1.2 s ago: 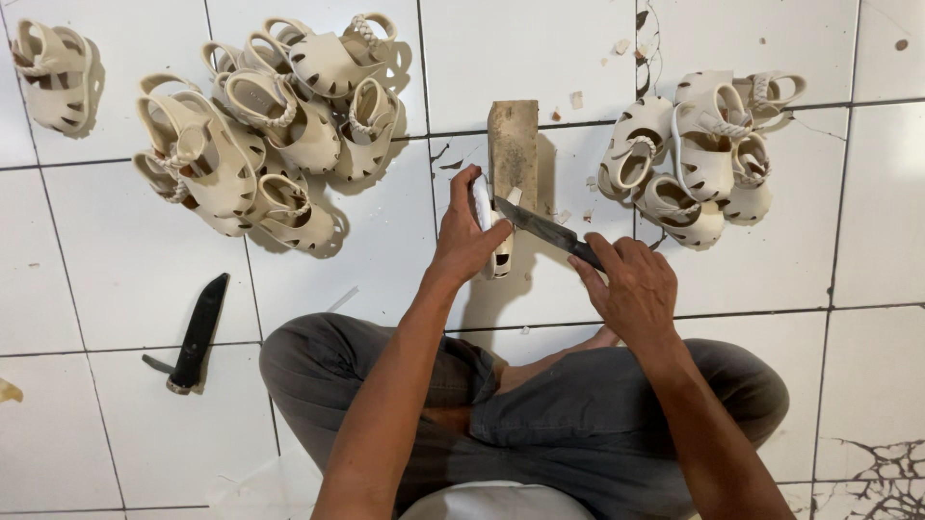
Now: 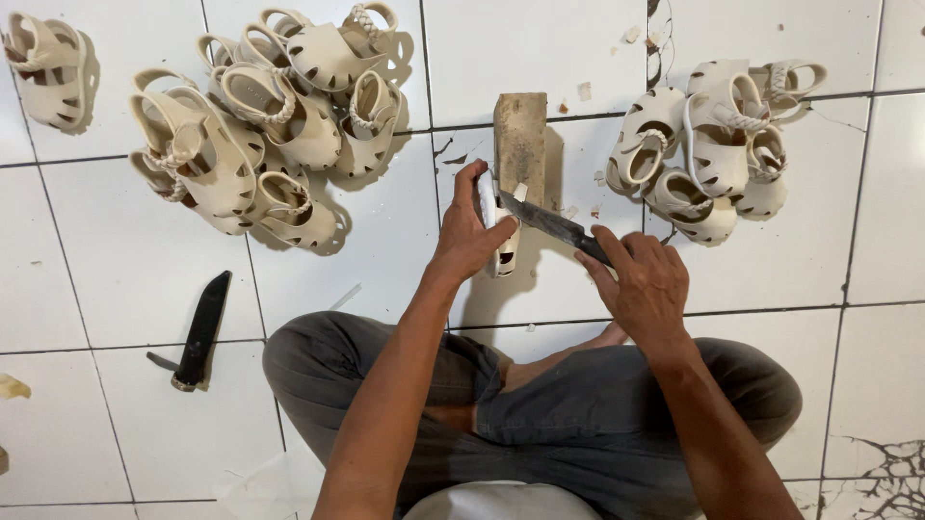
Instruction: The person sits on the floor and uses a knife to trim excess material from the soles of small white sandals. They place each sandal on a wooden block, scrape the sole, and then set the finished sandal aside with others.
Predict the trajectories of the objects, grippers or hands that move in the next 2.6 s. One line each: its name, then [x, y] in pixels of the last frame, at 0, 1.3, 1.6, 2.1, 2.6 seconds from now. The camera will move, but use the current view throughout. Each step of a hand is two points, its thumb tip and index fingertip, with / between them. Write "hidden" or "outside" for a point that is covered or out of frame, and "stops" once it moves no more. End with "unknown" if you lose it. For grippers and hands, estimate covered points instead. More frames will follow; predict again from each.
black-handled knife: [561, 228] [565, 232] [553, 222] [542, 212] [563, 199]
right hand: [580, 257]/[596, 229] [584, 265]/[601, 237] [574, 257]/[591, 226] [563, 247]/[582, 219] [573, 233]/[588, 208]

